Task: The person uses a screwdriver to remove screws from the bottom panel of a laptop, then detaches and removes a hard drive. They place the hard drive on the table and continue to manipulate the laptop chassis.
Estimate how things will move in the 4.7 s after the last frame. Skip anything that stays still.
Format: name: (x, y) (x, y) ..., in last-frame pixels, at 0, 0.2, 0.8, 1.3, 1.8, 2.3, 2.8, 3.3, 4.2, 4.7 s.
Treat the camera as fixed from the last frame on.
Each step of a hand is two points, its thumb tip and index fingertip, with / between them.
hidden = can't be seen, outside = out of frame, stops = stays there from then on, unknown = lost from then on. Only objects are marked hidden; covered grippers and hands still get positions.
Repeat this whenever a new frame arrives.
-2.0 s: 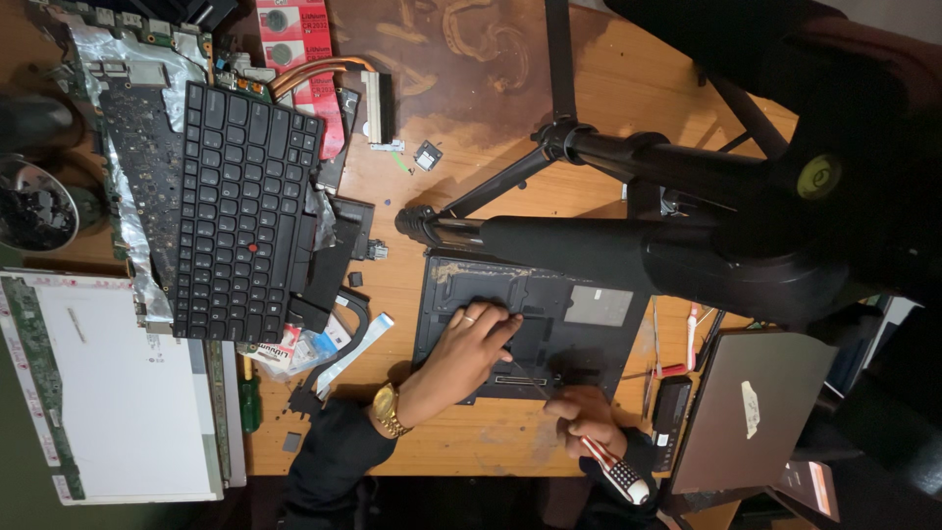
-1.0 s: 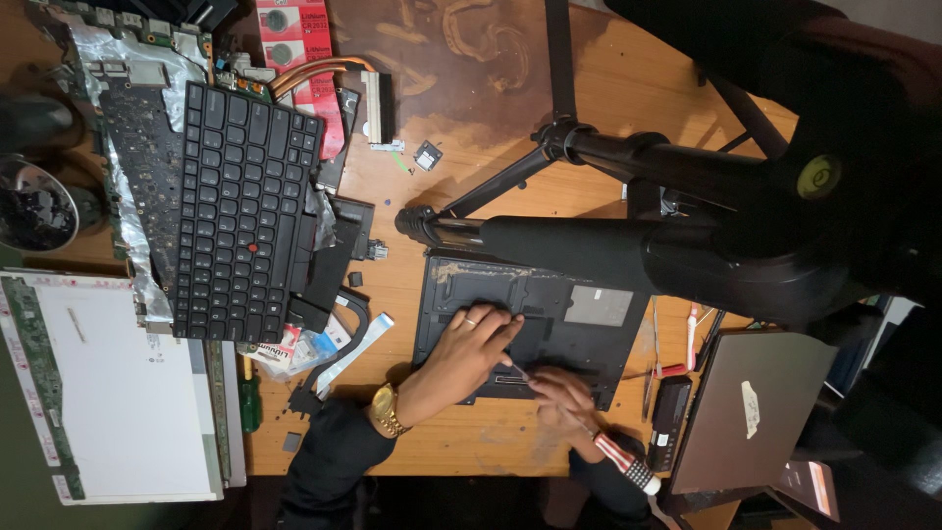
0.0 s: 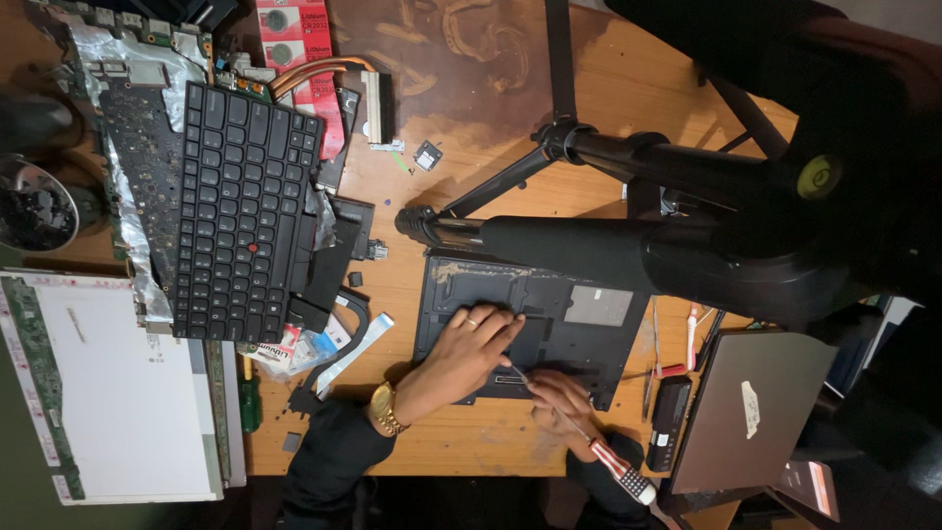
screwdriver with stars-and-stripes handle: (596, 446) (594, 439) (611, 401) (616, 397) (625, 315) (635, 313) (615, 295) (625, 335) (594, 384) (596, 374)
left hand: (507, 363)/(520, 320) (506, 359)/(519, 320) (511, 353)/(516, 320) (510, 355)/(518, 321) (511, 354)/(519, 320) (512, 360)/(520, 322) (513, 358)/(519, 318) (514, 357)/(519, 321) (514, 353)/(506, 310) (496, 331)/(499, 313)
right hand: (537, 391)/(534, 384) (534, 388)/(531, 384) (553, 344)/(545, 337) (555, 344)/(547, 336) (556, 315)/(548, 324) (565, 311)/(555, 320) (558, 301)/(554, 314) (563, 322)/(554, 328) (543, 333)/(539, 336) (541, 336)/(539, 341)

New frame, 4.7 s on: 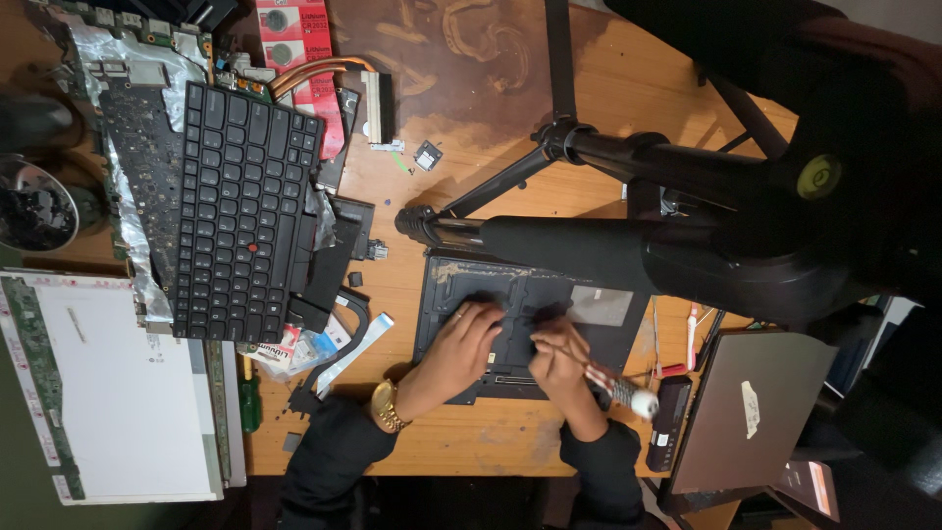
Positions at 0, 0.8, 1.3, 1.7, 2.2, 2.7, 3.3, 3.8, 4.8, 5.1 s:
screwdriver with stars-and-stripes handle: (596, 374) (548, 434) (546, 431) (560, 423) (548, 420) (547, 414) (550, 417) (548, 424) (573, 439) (583, 429)
left hand: (496, 332)/(499, 313) (510, 362)/(504, 333) (531, 409)/(529, 397) (537, 408)/(542, 395) (539, 394)/(538, 388) (538, 382)/(527, 373) (537, 379)/(530, 376) (525, 396)/(526, 389) (520, 376)/(515, 382) (534, 375)/(537, 370)
right hand: (541, 336)/(540, 342) (507, 367)/(517, 364) (517, 386)/(521, 367) (520, 361)/(521, 362) (519, 352)/(532, 362) (517, 355)/(534, 360) (518, 355)/(529, 357) (517, 364)/(531, 362) (534, 429)/(544, 427) (547, 413)/(550, 402)

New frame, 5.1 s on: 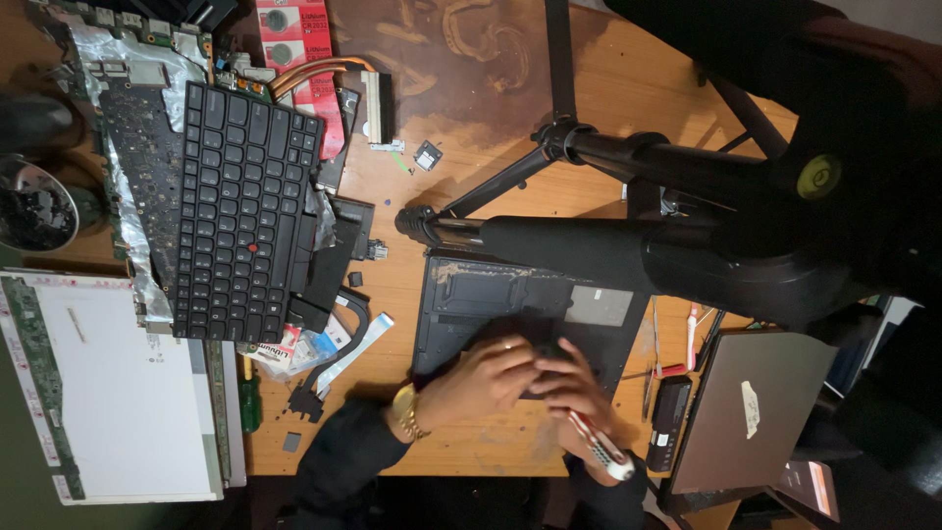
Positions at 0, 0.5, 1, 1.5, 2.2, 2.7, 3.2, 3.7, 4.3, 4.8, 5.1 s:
screwdriver with stars-and-stripes handle: (584, 430) (633, 433) (638, 419) (638, 415) (638, 413) (612, 435) (533, 406) (496, 375) (465, 378) (478, 373) (432, 397)
left hand: (535, 375)/(538, 371) (491, 411)/(520, 391) (498, 417)/(533, 397) (506, 420)/(503, 387) (504, 419)/(500, 385) (475, 376)/(469, 376) (447, 331)/(423, 296) (447, 332)/(424, 294) (443, 331)/(423, 292) (446, 331)/(424, 294) (429, 333)/(437, 317)
right hand: (548, 414)/(551, 402) (627, 431)/(618, 411) (643, 428)/(619, 406) (634, 425)/(620, 402) (629, 414)/(619, 400) (602, 439)/(596, 426) (495, 372)/(512, 358) (458, 340)/(473, 345) (439, 355)/(451, 346) (446, 356)/(462, 347) (429, 358)/(432, 354)

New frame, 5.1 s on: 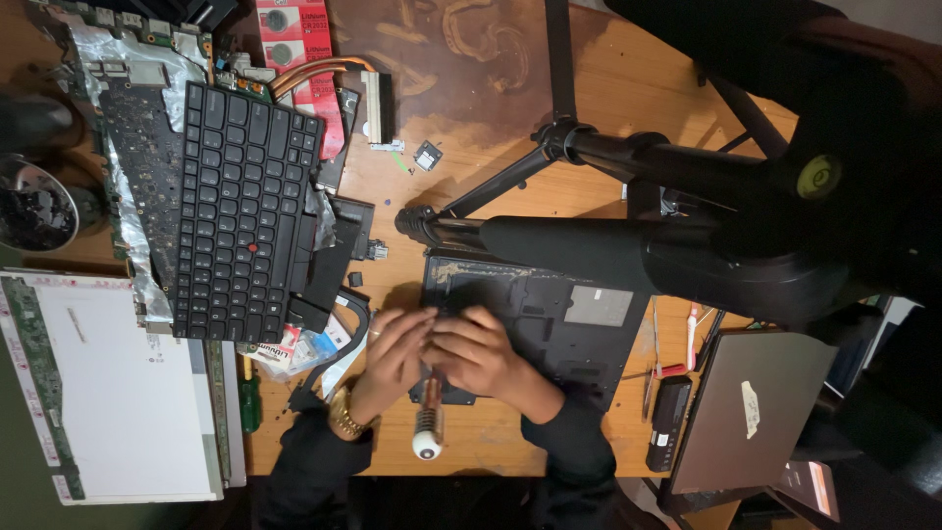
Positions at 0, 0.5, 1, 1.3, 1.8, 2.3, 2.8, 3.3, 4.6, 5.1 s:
screwdriver with stars-and-stripes handle: (431, 396) (499, 367) (478, 382) (464, 378) (460, 380) (473, 372) (507, 369) (503, 316) (450, 336) (463, 328)
left hand: (428, 331)/(436, 316) (459, 321)/(443, 319) (455, 324)/(438, 323) (447, 329)/(446, 325) (440, 333)/(439, 325) (447, 331)/(443, 324) (424, 294)/(426, 287) (419, 268)/(418, 258) (443, 278)/(445, 264) (448, 276)/(449, 267)
right hand: (428, 357)/(431, 353) (438, 350)/(443, 349) (441, 361)/(455, 344) (446, 349)/(446, 348) (456, 337)/(444, 342) (454, 360)/(451, 344) (477, 344)/(475, 334) (474, 286)/(473, 287) (442, 301)/(440, 299) (464, 292)/(455, 285)

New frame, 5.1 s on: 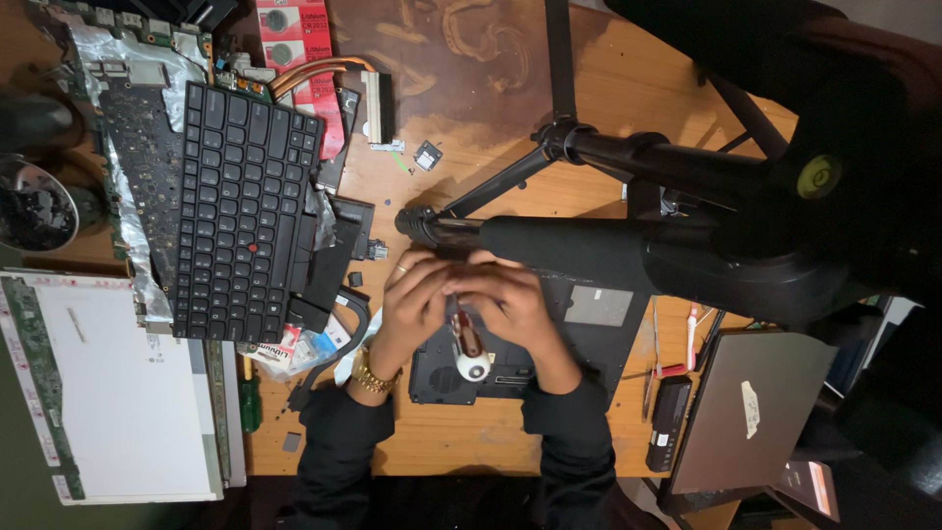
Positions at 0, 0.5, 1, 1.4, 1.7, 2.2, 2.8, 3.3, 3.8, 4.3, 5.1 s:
screwdriver with stars-and-stripes handle: (464, 328) (471, 321) (483, 331) (468, 338) (483, 328) (464, 341) (417, 390) (336, 369) (343, 362) (345, 364) (428, 355)
black plastic hard drive cover: (475, 282) (475, 282) (475, 282) (475, 282) (475, 282) (475, 282) (475, 282) (478, 286) (478, 287) (526, 318) (608, 317)
left hand: (449, 276)/(450, 267) (451, 271)/(454, 268) (457, 278)/(446, 278) (455, 285)/(445, 280) (453, 288)/(457, 270) (453, 285)/(450, 275) (440, 320)/(439, 313) (392, 318)/(389, 311) (394, 313)/(395, 309) (397, 315)/(396, 316) (405, 341)/(405, 335)
right hand: (465, 291)/(456, 285) (469, 299)/(462, 293) (470, 304)/(464, 296) (466, 308)/(461, 302) (462, 300)/(458, 292) (463, 300)/(451, 299) (464, 350)/(463, 320) (437, 328)/(443, 268) (434, 316)/(431, 278) (516, 338)/(509, 301) (574, 325)/(597, 292)

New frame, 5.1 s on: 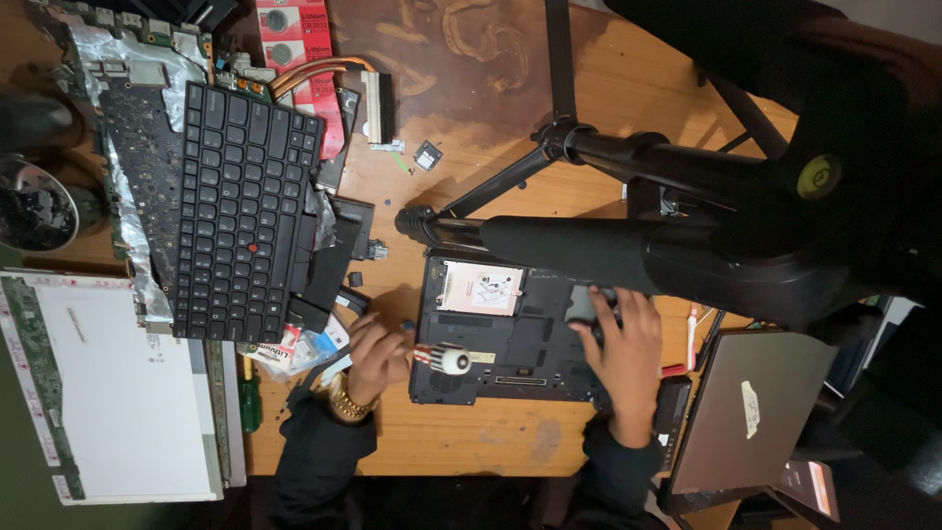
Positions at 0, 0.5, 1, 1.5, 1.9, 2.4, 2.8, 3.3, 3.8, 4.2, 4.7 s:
screwdriver with stars-and-stripes handle: (427, 355) (552, 418) (591, 402) (568, 368) (563, 365) (561, 356) (568, 353) (577, 358) (571, 371) (556, 372) (553, 368)
black plastic hard drive cover: (606, 317) (630, 327) stops
left hand: (404, 341)/(404, 336) (489, 397)/(484, 393) (527, 334)/(536, 332) (514, 313)/(528, 304) (520, 312)/(528, 305) (524, 314)/(521, 308) (534, 310)/(541, 307) (538, 312)/(540, 305) (536, 321)/(527, 314) (530, 317)/(521, 313) (529, 317)/(529, 311)
right hand: (573, 325)/(596, 292) (510, 405)/(511, 392) (579, 386)/(578, 351) (537, 336)/(541, 325) (527, 339)/(532, 327) (535, 325)/(535, 318) (551, 333)/(556, 322) (541, 342)/(549, 332) (531, 341)/(539, 337) (522, 334)/(528, 331) (546, 308)/(542, 298)

